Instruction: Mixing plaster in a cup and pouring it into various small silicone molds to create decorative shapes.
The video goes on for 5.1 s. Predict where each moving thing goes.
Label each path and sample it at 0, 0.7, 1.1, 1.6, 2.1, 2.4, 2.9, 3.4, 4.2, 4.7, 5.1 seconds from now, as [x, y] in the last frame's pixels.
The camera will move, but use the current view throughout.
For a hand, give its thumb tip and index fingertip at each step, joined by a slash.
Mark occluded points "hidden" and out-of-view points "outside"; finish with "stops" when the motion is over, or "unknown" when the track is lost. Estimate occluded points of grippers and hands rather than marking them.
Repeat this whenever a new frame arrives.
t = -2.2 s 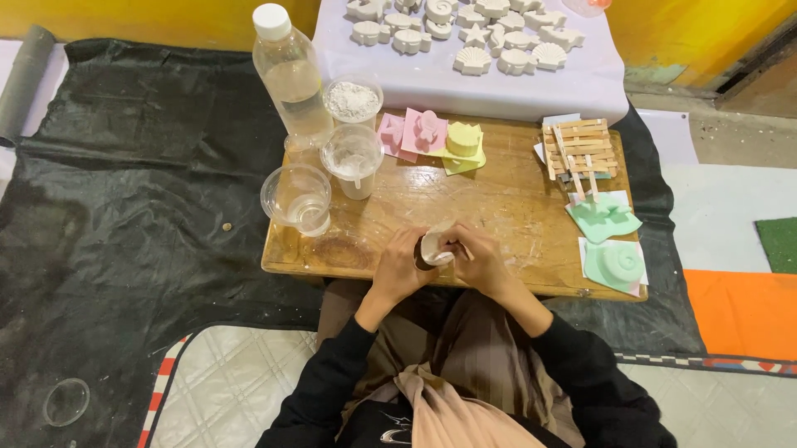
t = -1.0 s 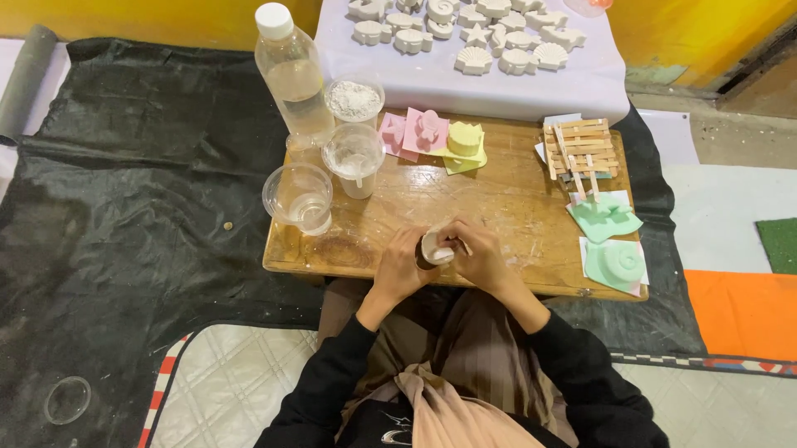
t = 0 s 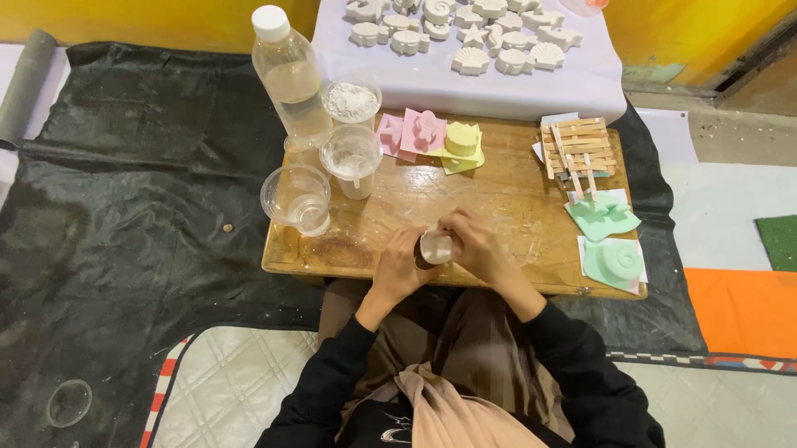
wooden stirring stick with dark tip: [437, 239] [440, 241] [450, 244] [448, 236] [448, 244] [448, 248] [454, 247] [454, 243] [446, 245] [448, 246] [453, 241]
right hand: [446, 222]/[435, 231] [441, 229]/[434, 240] [462, 228]/[450, 238] [456, 222]/[445, 230] [450, 222]/[438, 229] [452, 232]/[448, 243] [464, 229]/[456, 240] [462, 223]/[454, 234] [444, 233]/[444, 239] [451, 231]/[448, 240] [459, 226]/[452, 237]

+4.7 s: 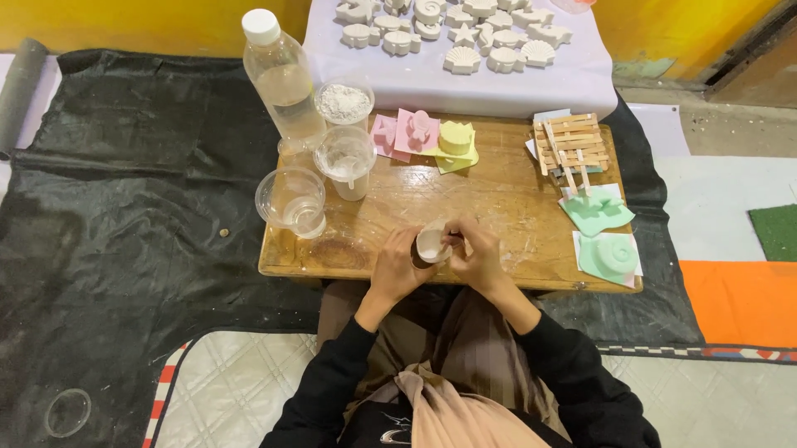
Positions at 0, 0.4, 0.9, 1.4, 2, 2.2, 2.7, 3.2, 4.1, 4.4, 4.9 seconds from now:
wooden stirring stick with dark tip: [443, 244] [448, 238] [436, 230] [442, 236] [442, 245] [433, 235] [442, 235] [453, 244] [438, 233] [449, 245] [443, 237]
right hand: [446, 228]/[443, 238] [453, 224]/[448, 234] [443, 214]/[436, 226] [448, 221]/[440, 231] [443, 234]/[436, 242] [440, 223]/[432, 233] [454, 221]/[447, 230] [466, 229]/[456, 238] [449, 221]/[439, 227] [459, 231]/[449, 238] [454, 224]/[443, 233]

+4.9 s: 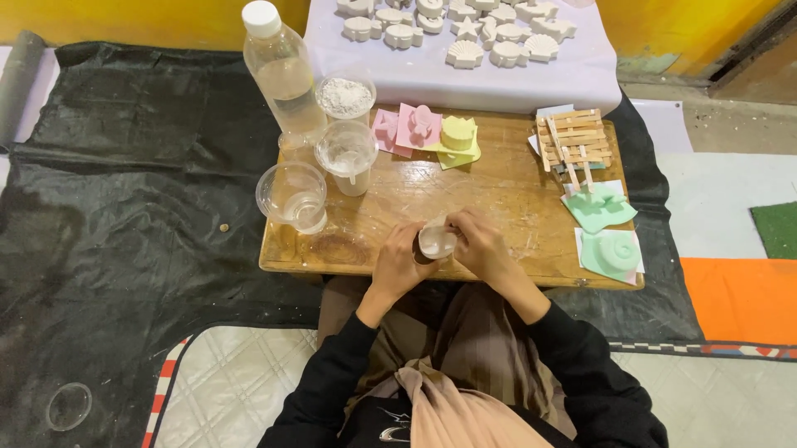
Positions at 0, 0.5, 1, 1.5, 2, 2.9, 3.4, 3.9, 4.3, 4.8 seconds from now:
small brown paper mixing cup: [435, 241] [433, 243] [379, 235] [377, 232] [368, 220] stops
wooden stirring stick with dark tip: [446, 233] [441, 229] [380, 233] [367, 231] [362, 211] [355, 204] stops
translucent plastic spoon: [351, 172] [351, 172] [351, 172] [351, 172] [351, 172] [360, 147] [369, 132] [372, 133] [375, 132] [390, 148]
left hand: [440, 263]/[427, 229] [445, 263]/[431, 229] [389, 251]/[365, 224] [389, 249]/[365, 218] [387, 237]/[352, 213] [382, 237]/[352, 213] [379, 240]/[354, 216] [383, 241]/[353, 214] stops
right hand: [457, 220]/[446, 229] [453, 215]/[443, 223] [388, 219]/[381, 227] [380, 216]/[376, 221] [384, 193]/[385, 170] [358, 141]/[357, 140] [393, 103]/[395, 107] [398, 110]/[399, 111] [404, 113]/[404, 113] [416, 126]/[423, 134]

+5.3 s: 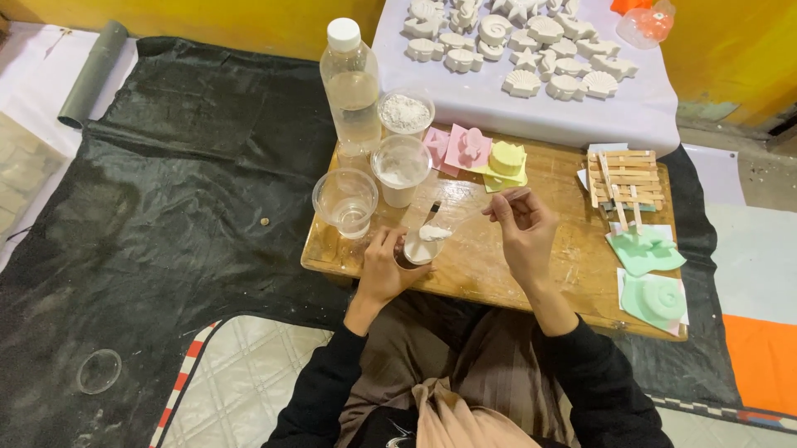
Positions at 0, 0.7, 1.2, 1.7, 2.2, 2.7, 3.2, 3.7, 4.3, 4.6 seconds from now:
small brown paper mixing cup: [418, 246] [420, 247] [421, 247] [420, 251] [472, 268] [482, 269] stops
wooden stirring stick with dark tip: [430, 215] [430, 215] [430, 215] [430, 215] [494, 254] [518, 265] [515, 269] [509, 269] [506, 276] [503, 267]
translucent plastic spoon: [466, 218] [457, 234] [481, 202] [413, 171] [409, 185] stops
left hand: [435, 266]/[409, 234] [437, 265]/[407, 235] [435, 265]/[409, 236] [432, 267]/[409, 237] [484, 293]/[467, 252] [495, 293]/[477, 256] stops
right hand: [495, 195]/[496, 201] [471, 222]/[471, 226] [508, 185]/[511, 192] [416, 184]/[420, 156] [486, 245]/[485, 238] [511, 255]/[507, 259] [507, 259]/[503, 267] [501, 259]/[496, 266] [493, 266]/[490, 271] [491, 253]/[485, 261]

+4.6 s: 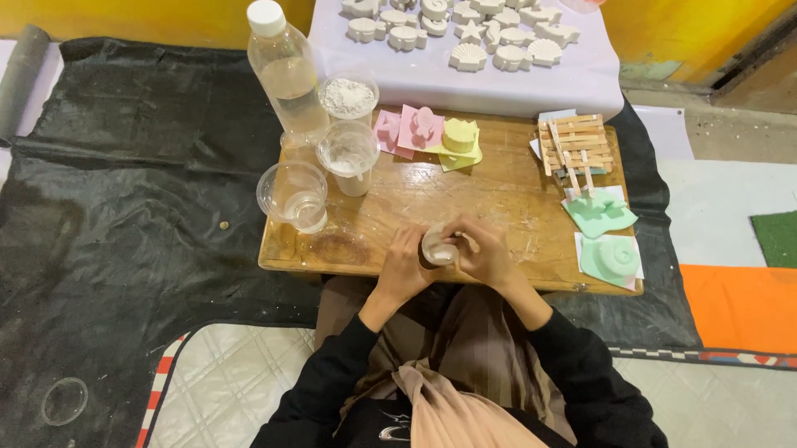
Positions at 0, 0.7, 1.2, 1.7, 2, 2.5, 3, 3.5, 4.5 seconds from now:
right hand: [446, 230]/[440, 238] [440, 226]/[437, 233] [443, 229]/[440, 237] [450, 232]/[447, 241] [450, 230]/[446, 236] [439, 222]/[435, 230] [437, 230]/[437, 234] [445, 236]/[443, 241] [457, 227]/[459, 231]

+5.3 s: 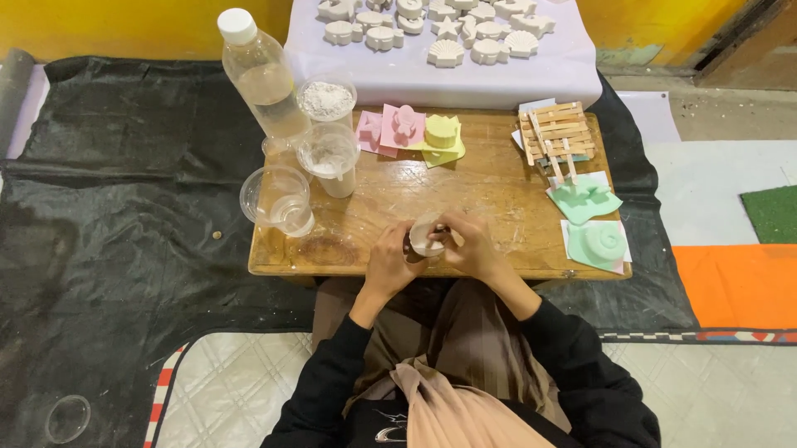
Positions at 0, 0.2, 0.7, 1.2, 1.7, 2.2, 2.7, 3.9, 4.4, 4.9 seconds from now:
small brown paper mixing cup: [426, 238] [425, 239] [427, 239] [436, 241] [444, 234] [430, 240] [432, 241] [424, 239] [424, 239] [423, 245]
wooden stirring stick with dark tip: [435, 236] [433, 225] [434, 225] [441, 230] [453, 235] [446, 233] [448, 246] [439, 240] [441, 237] [435, 241]
left hand: [430, 260]/[415, 226] [431, 261]/[416, 226] [433, 260]/[421, 226] [436, 261]/[432, 227] [445, 255]/[447, 218] [436, 260]/[433, 223] [428, 249]/[428, 220] [416, 254]/[422, 219] [425, 253]/[421, 220] [440, 261]/[434, 230]
right hand: [427, 231]/[429, 234] [430, 217]/[428, 220] [430, 217]/[429, 220] [441, 222]/[438, 227] [459, 228]/[452, 228] [459, 221]/[447, 229] [450, 240]/[447, 245] [433, 231]/[437, 240] [441, 227]/[441, 235] [433, 228]/[431, 239]

